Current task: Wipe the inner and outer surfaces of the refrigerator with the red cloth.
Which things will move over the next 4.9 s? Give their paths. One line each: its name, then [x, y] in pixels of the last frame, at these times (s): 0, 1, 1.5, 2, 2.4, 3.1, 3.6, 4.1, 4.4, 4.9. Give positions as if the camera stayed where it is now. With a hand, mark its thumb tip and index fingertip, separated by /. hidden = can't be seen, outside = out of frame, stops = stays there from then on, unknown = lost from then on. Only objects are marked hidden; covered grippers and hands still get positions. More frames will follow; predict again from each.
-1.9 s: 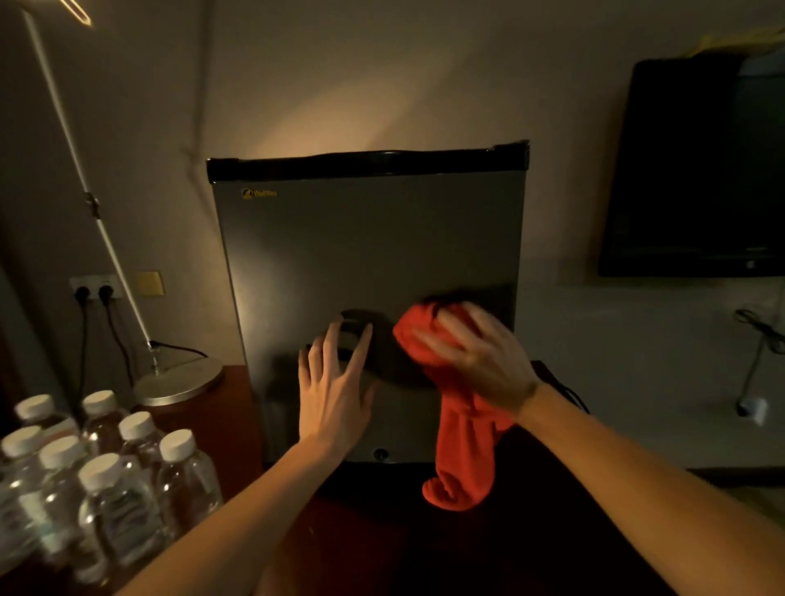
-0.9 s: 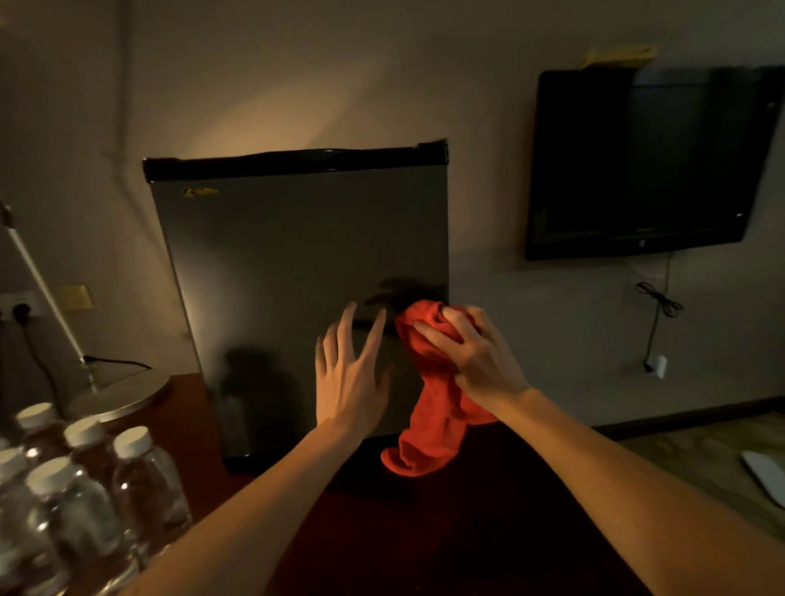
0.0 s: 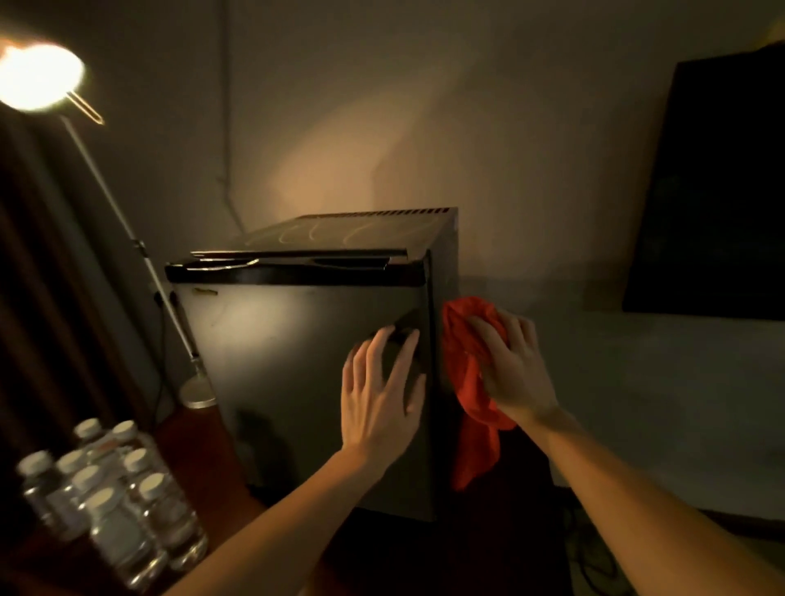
red cloth: [472, 383] [540, 346] [533, 338] [498, 323] [497, 324] [498, 373] [480, 325] [474, 354] [479, 324] [477, 314]
left hand: [418, 378]/[406, 332] [433, 309]/[413, 259] [430, 292]/[413, 263] [421, 293]/[412, 263] [436, 293]/[416, 260] [459, 368]/[421, 339] [452, 376]/[425, 337] [443, 365]/[402, 338] [447, 357]/[411, 333] [434, 351]/[407, 340]
right hand: [479, 352]/[475, 317] [531, 331]/[525, 287] [515, 300]/[513, 270] [499, 309]/[490, 267] [488, 304]/[474, 277] [478, 349]/[466, 316] [466, 277]/[469, 252] [456, 314]/[453, 281] [461, 288]/[460, 264] [465, 277]/[463, 260]

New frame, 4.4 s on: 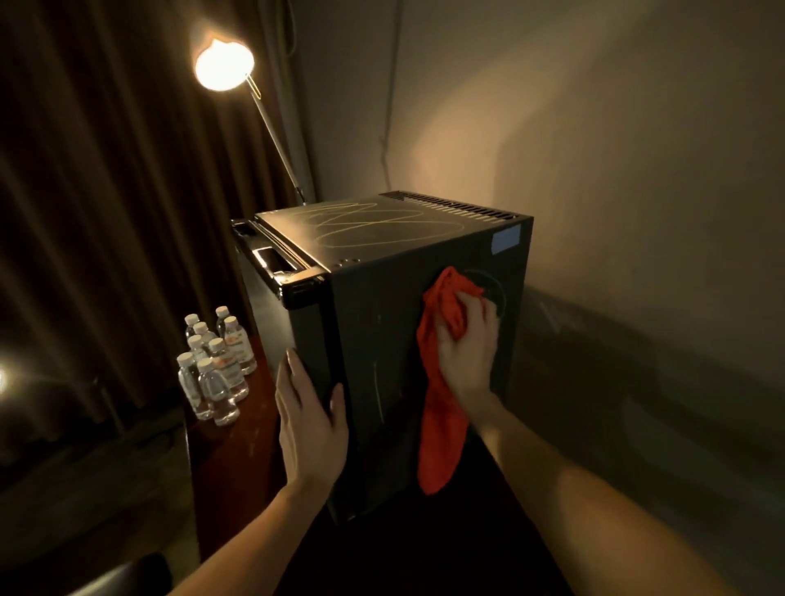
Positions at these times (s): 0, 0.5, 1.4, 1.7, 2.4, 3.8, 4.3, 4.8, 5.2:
red cloth: [442, 371] [491, 359] [394, 427] [404, 403] [432, 444] [480, 395] [434, 343] [330, 312] [297, 246]
left hand: [342, 386]/[291, 346] [338, 374]/[288, 350] [330, 377]/[285, 351] [333, 380]/[287, 356] [371, 445]/[334, 409] [427, 419]/[423, 379] [395, 390]/[394, 350] [290, 296]/[279, 262] [240, 205]/[245, 196]
right hand: [439, 320]/[455, 291] [495, 308]/[507, 285] [398, 413]/[379, 408] [400, 376]/[383, 357] [438, 429]/[436, 402] [484, 368]/[507, 344] [410, 361]/[410, 320] [337, 254]/[347, 210] [262, 192]/[277, 162]

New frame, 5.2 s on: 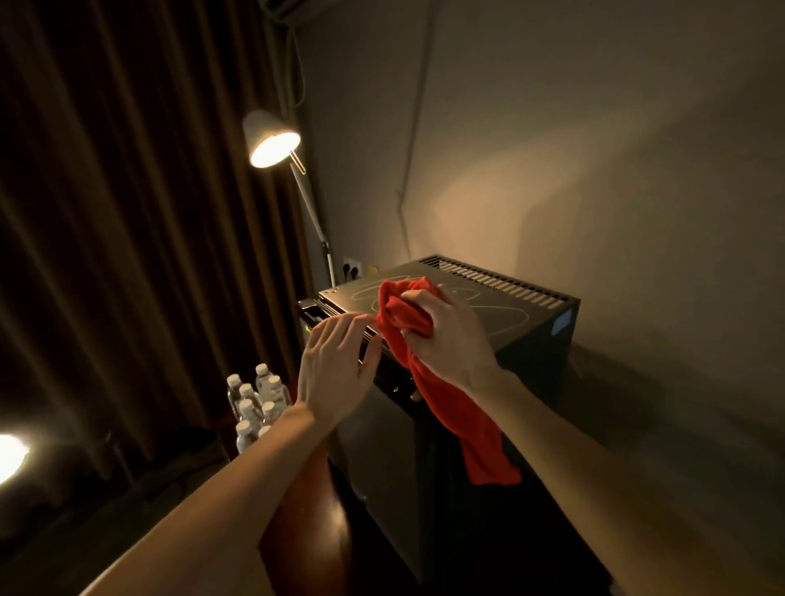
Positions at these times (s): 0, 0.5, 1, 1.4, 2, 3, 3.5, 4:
red cloth: [432, 371] [463, 393] [467, 369] [446, 336] [456, 314] [462, 309] [445, 331] [458, 318]
left hand: [376, 336]/[371, 321] [399, 335]/[397, 331] [415, 313]/[414, 306] [426, 304]/[427, 303] [424, 302]/[424, 299] [396, 283]/[401, 287] [380, 293]/[382, 291] [375, 277]/[381, 266]
right hand: [397, 325]/[403, 295] [441, 334]/[449, 310] [449, 320]/[454, 294] [427, 339]/[448, 307] [445, 327]/[453, 311] [444, 299]/[462, 287] [416, 313]/[427, 292] [407, 304]/[413, 287]

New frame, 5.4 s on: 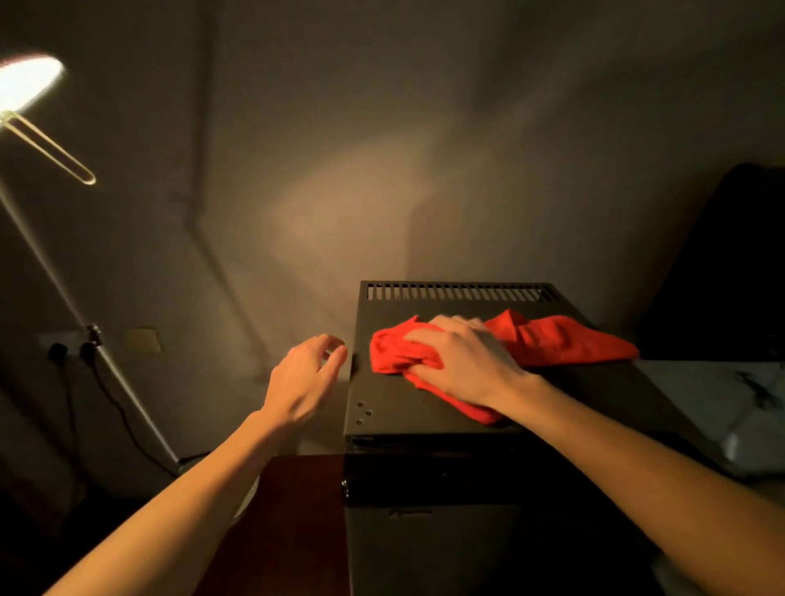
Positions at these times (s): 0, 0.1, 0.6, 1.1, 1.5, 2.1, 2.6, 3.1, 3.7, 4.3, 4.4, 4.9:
red cloth: [478, 350] [477, 343] [409, 337] [388, 356] [433, 347] [312, 400] [179, 451] [277, 493] [320, 492] [339, 418] [338, 419] [331, 385]
left hand: [343, 345]/[344, 349] [349, 342]/[349, 347] [338, 345]/[340, 352] [341, 357]/[332, 369] [331, 376]/[322, 382] [260, 401]/[275, 399] [156, 432]/[219, 432] [277, 473]/[276, 471] [334, 469]/[341, 444] [343, 400]/[348, 380] [344, 408]/[345, 380] [346, 358]/[357, 368]
right hand: [409, 373]/[407, 337] [447, 356]/[459, 314] [376, 367]/[385, 324] [385, 401]/[372, 360] [446, 374]/[426, 334] [295, 430]/[295, 376] [129, 483]/[181, 411] [292, 492]/[291, 447] [320, 487]/[320, 447] [339, 376]/[339, 336] [335, 374]/[335, 340] [342, 345]/[352, 333]

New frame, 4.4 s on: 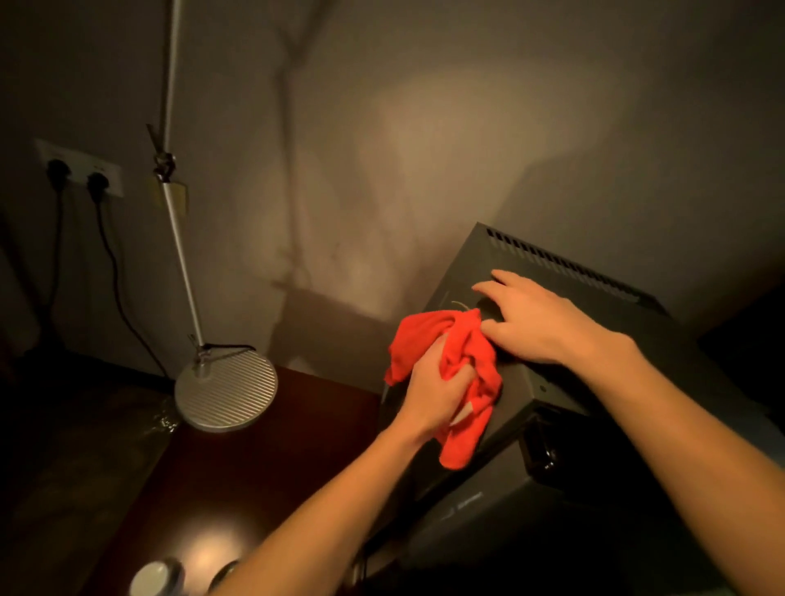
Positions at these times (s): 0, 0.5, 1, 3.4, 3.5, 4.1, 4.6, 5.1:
red cloth: [454, 369] [420, 324] [432, 321] [391, 419] [380, 442] [405, 500] [409, 523] [379, 512]
left hand: [471, 359]/[468, 328] [452, 303]/[450, 316] [457, 307]/[456, 308] [395, 401]/[411, 410] [396, 421]/[413, 429] [446, 464]/[456, 437] [446, 497]/[456, 467] unknown
right hand: [478, 321]/[473, 281] [485, 290]/[488, 280] [473, 285]/[475, 269] [403, 413]/[395, 403] [399, 431]/[392, 421] [438, 457]/[420, 422] [436, 489]/[418, 464] unknown

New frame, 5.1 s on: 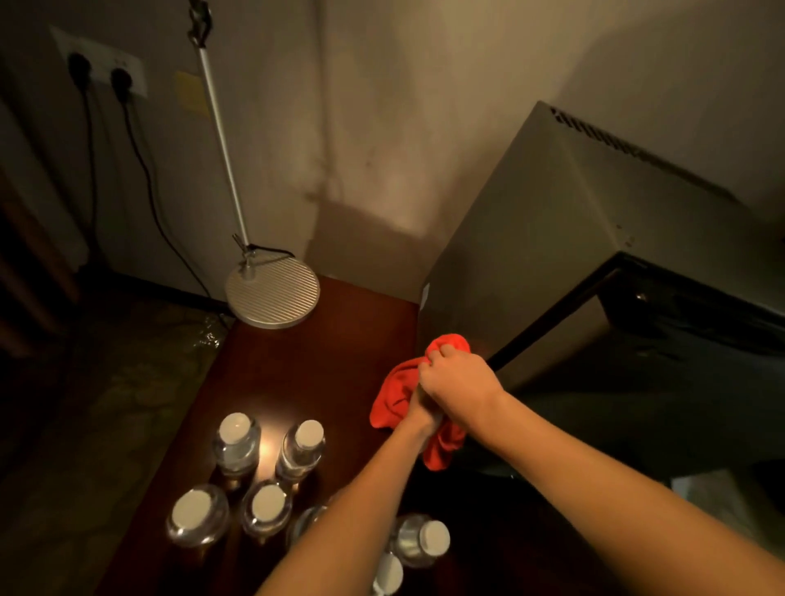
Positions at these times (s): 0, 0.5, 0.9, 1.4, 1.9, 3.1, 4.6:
red cloth: [436, 384] [410, 386] [484, 313] [488, 314] [535, 386] [557, 496] outside
black mini fridge door: [626, 393] [626, 393] [626, 393] [626, 393] [645, 406] [691, 494] outside

